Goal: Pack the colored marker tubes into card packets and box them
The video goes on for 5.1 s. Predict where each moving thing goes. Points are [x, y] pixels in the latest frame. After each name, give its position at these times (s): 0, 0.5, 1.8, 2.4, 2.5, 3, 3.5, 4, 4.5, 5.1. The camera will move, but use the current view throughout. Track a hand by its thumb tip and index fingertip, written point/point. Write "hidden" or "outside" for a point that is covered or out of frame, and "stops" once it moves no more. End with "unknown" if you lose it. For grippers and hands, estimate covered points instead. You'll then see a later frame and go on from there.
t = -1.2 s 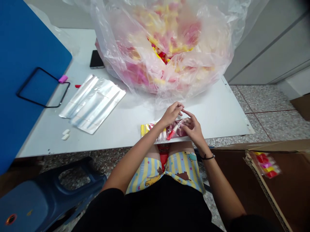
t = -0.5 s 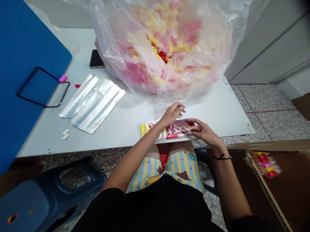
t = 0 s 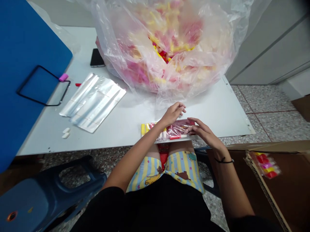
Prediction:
red marker tube with white cap: [177, 137] [178, 138] [192, 124] [192, 128] [191, 128] [189, 128] stops
left hand: [183, 107]/[185, 109] [184, 109]/[185, 110] [184, 109]/[186, 111] [185, 113]/[189, 117] stops
right hand: [192, 128]/[186, 120] [193, 132]/[189, 123] [194, 129]/[196, 129] [193, 125]/[192, 120] [194, 124]/[192, 119] [189, 123]/[187, 120] [187, 125]/[186, 126] [186, 125]/[188, 119] [185, 124]/[190, 116] [188, 121]/[189, 120]

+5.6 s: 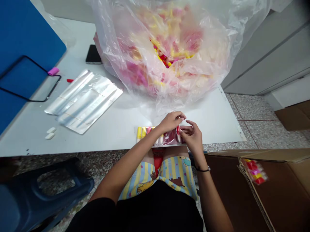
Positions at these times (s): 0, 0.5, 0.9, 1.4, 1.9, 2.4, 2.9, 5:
clear packet of colored marker tubes: [161, 136] [160, 137] [160, 136] [159, 135] [159, 135] [156, 139] [155, 141] [162, 140]
red marker tube with white cap: [178, 134] [170, 135] [168, 136] [167, 135] [166, 133] [165, 135] [164, 135] [169, 135]
dark red printed card: [172, 136] [172, 136] [172, 136] [172, 136] [172, 136] [172, 136] [172, 136] [222, 100]
left hand: [182, 119]/[186, 120] [182, 119]/[186, 120] [182, 118]/[185, 120] [182, 114]/[186, 118] [181, 112]/[184, 115] [171, 116]/[178, 114] [175, 114]/[176, 115] [171, 125]/[169, 128]
right hand: [180, 130]/[185, 122] [176, 135]/[179, 124] [172, 130]/[181, 118] [172, 133]/[179, 116] [172, 129]/[177, 115] [175, 130]/[178, 113] [172, 131]/[174, 112] [235, 114]/[253, 104]

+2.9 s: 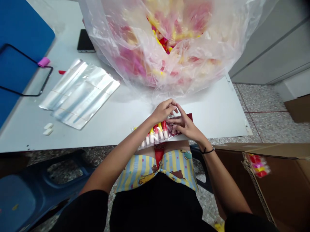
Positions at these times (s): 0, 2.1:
clear packet of colored marker tubes: [156, 134] [163, 134]
dark red printed card: [175, 125] [229, 91]
left hand: [176, 107]/[177, 108] [172, 119]/[169, 123]
right hand: [173, 126]/[176, 105] [243, 106]/[266, 95]

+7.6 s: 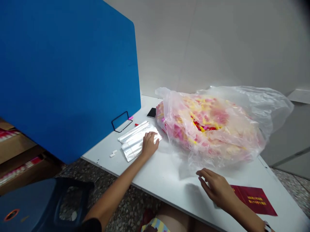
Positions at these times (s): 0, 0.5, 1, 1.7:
empty clear plastic sleeve: [141, 146] [141, 145] [145, 132] [141, 142]
left hand: [159, 140]/[159, 137] [155, 133]/[156, 129] [145, 122]/[146, 117] [151, 119]/[154, 120]
right hand: [201, 178]/[196, 176] [205, 164]/[201, 162] [206, 149]/[202, 147] [146, 146]/[148, 142]

